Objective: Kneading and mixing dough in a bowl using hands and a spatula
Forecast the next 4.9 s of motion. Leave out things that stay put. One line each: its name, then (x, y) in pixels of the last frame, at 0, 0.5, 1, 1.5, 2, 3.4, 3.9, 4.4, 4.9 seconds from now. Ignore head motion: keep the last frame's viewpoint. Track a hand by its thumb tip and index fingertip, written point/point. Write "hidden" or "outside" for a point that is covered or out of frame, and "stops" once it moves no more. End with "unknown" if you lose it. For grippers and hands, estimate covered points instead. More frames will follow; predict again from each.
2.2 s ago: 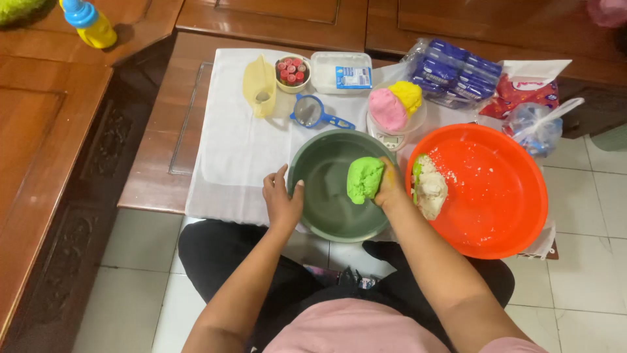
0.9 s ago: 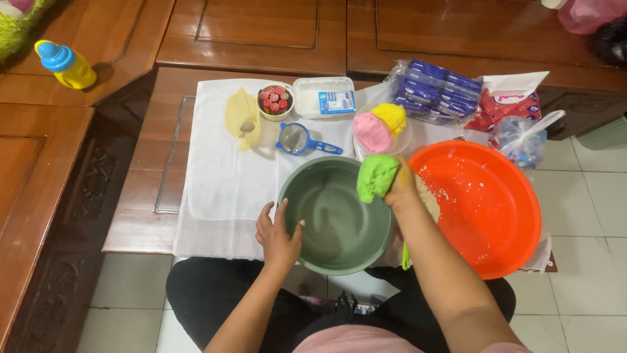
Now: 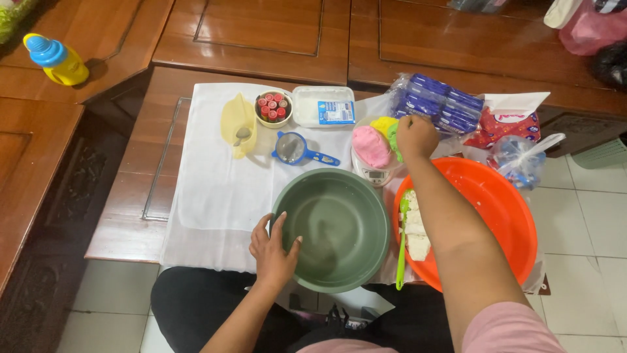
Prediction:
green dough ball: (394, 139) (396, 144) (407, 149) stops
orange plastic basin: (472, 224) (472, 224) (472, 224) (472, 224) (472, 224) (454, 231) (484, 241) (403, 230) (290, 163)
green spatula: (403, 238) (403, 238) (403, 238) (403, 238) (403, 238) (403, 238) (421, 269) (380, 332) (322, 263)
white dough lump: (416, 231) (416, 231) (416, 231) (416, 231) (416, 231) (416, 231) (440, 258) (384, 298) (324, 219)
left hand: (300, 240)/(286, 214) (299, 242)/(284, 214) (298, 241)/(283, 214) (315, 238)/(299, 215) (343, 240)/(339, 228) (409, 259)/(379, 247) (408, 249)/(418, 262) (311, 211)/(317, 210) (215, 210)/(215, 203)
right hand: (409, 118)/(409, 123) (408, 121)/(412, 116) (419, 119)/(420, 115) (338, 204)/(344, 191) (334, 206)/(337, 198) (506, 252)/(517, 255) (556, 259)/(559, 261) (469, 184)/(469, 168) (368, 262)/(375, 240)

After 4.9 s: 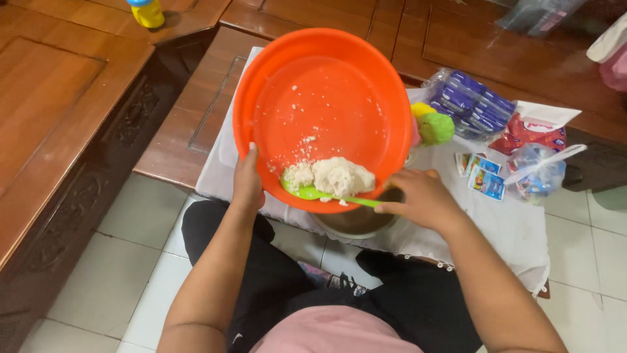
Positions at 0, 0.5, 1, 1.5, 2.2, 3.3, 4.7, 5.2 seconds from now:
orange plastic basin: (322, 120) (301, 112) (303, 109) (304, 105) (314, 108) (335, 111) (360, 110) (390, 140)
green spatula: (338, 198) (321, 186) (336, 170) (370, 149) (368, 158) (385, 165) (381, 160) (388, 176)
white dough lump: (342, 177) (332, 163) (331, 161) (327, 164) (326, 164) (329, 160) (363, 196) (363, 196)
left hand: (252, 142)/(250, 143) (241, 139)/(240, 136) (248, 142)/(244, 136) (258, 151)/(252, 138) (262, 152)/(257, 140) (275, 160)/(259, 138) (291, 166)/(279, 144) (308, 170)/(310, 154)
right hand: (378, 211)/(386, 195) (366, 193)/(361, 188) (375, 187)/(371, 183) (394, 184)/(395, 175) (396, 192)/(396, 186) (402, 206)/(402, 198) (406, 197)/(404, 186) (403, 198)/(400, 189)

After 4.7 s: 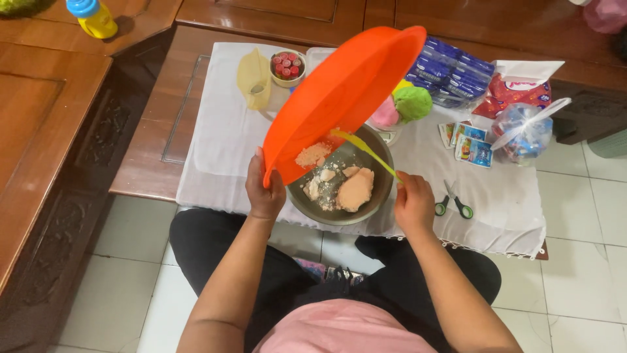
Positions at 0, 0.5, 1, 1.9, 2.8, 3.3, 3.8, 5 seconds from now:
orange plastic basin: (338, 103) (372, 131) (322, 102) (336, 108) (351, 109) (354, 102) (379, 123) (295, 84)
green spatula: (367, 151) (378, 167) (389, 107) (349, 130) (376, 139) (353, 148) (367, 154) (372, 154)
left hand: (276, 170)/(259, 149) (293, 172)/(291, 156) (261, 165)/(248, 142) (266, 158)/(254, 131) (266, 164)/(256, 139) (270, 162)/(258, 138) (288, 166)/(289, 148) (239, 167)/(225, 146)
right hand: (399, 184)/(396, 173) (397, 185)/(393, 176) (415, 154)/(412, 141) (398, 136)/(394, 137) (415, 144)/(418, 143) (392, 152)/(386, 149) (397, 155)/(391, 152) (412, 171)/(408, 167)

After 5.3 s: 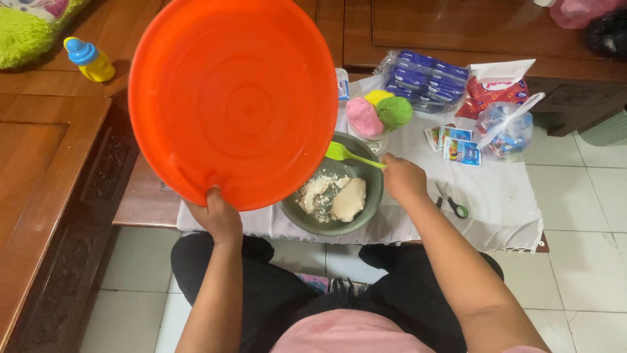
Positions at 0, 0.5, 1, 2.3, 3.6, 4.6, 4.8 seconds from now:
orange plastic basin: (233, 101) (220, 106) (348, 150) (299, 136) (451, 201) (438, 199) (436, 202)
green spatula: (357, 158) (372, 152) (370, 163) (364, 161) (516, 224) (470, 215) (466, 211)
black and green scissors: (450, 201) (450, 201) (450, 201) (444, 204) (608, 206) (467, 174) (457, 173)
left hand: (216, 191)/(190, 174) (211, 191)/(183, 175) (291, 192)/(279, 170) (264, 189)/(243, 173) (393, 210)/(391, 192) (399, 205)/(384, 204) (390, 209)/(382, 201)
right hand: (387, 169)/(386, 166) (406, 176)/(403, 173) (417, 165)/(413, 163) (447, 194)/(460, 200) (625, 222)/outside (485, 184)/(503, 174) (475, 181)/(492, 170)

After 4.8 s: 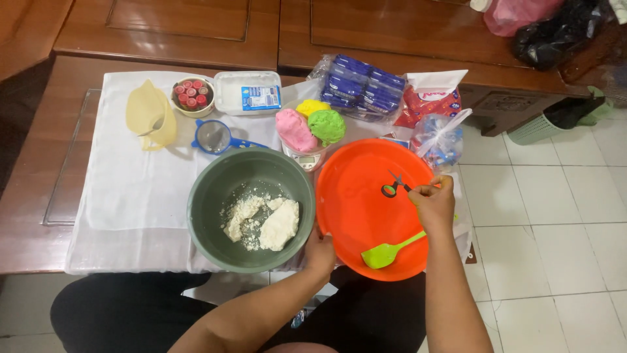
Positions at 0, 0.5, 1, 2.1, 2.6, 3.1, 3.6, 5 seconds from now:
orange plastic basin: (380, 209) (374, 211) (375, 215) (376, 221) (381, 213) stops
green spatula: (400, 246) (395, 244) (396, 248) (393, 259) (398, 250) stops
black and green scissors: (398, 185) (388, 161) (371, 136) (355, 132) stops
white tissue: (436, 81) (436, 81) (436, 81) (436, 81) (436, 81) (437, 61) (320, 168) (278, 246)
left hand: (330, 228)/(322, 216) (316, 242)/(314, 232) (319, 246)/(321, 246) (327, 241)/(315, 236) (326, 257)/(330, 246) (307, 215)/(316, 204) (303, 174)/(330, 178) (270, 235)/(276, 225)
right hand: (414, 195)/(430, 184) (403, 169)/(419, 162) (388, 136)/(401, 132) (441, 210)/(451, 198) (422, 117)/(428, 99) (436, 71)/(462, 38) (333, 212)/(352, 162) (285, 239)/(283, 225)

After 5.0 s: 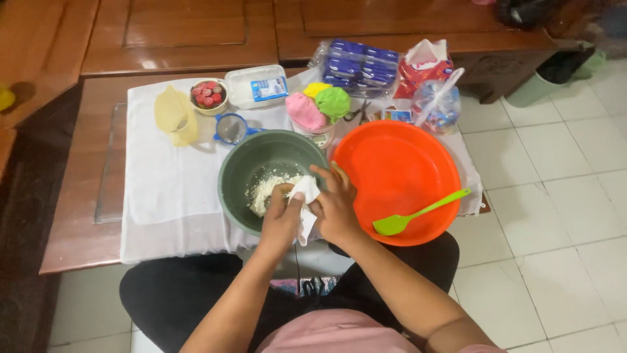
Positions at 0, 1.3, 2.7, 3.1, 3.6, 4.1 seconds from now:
black and green scissors: (359, 112) (359, 112) (361, 111) (359, 107) (371, 116) (392, 133)
white tissue: (306, 201) (419, 172) (421, 126) (429, 126) (434, 125) (430, 135)
left hand: (297, 196)/(301, 190) (356, 226)/(352, 223) (353, 122)/(353, 119) (349, 118)/(346, 119) (372, 103)/(369, 107) (370, 139)/(369, 132)
right hand: (309, 204)/(306, 192) (424, 181)/(422, 177) (432, 145)/(434, 144) (439, 147)/(441, 146) (440, 145)/(443, 142) (432, 142)/(434, 133)

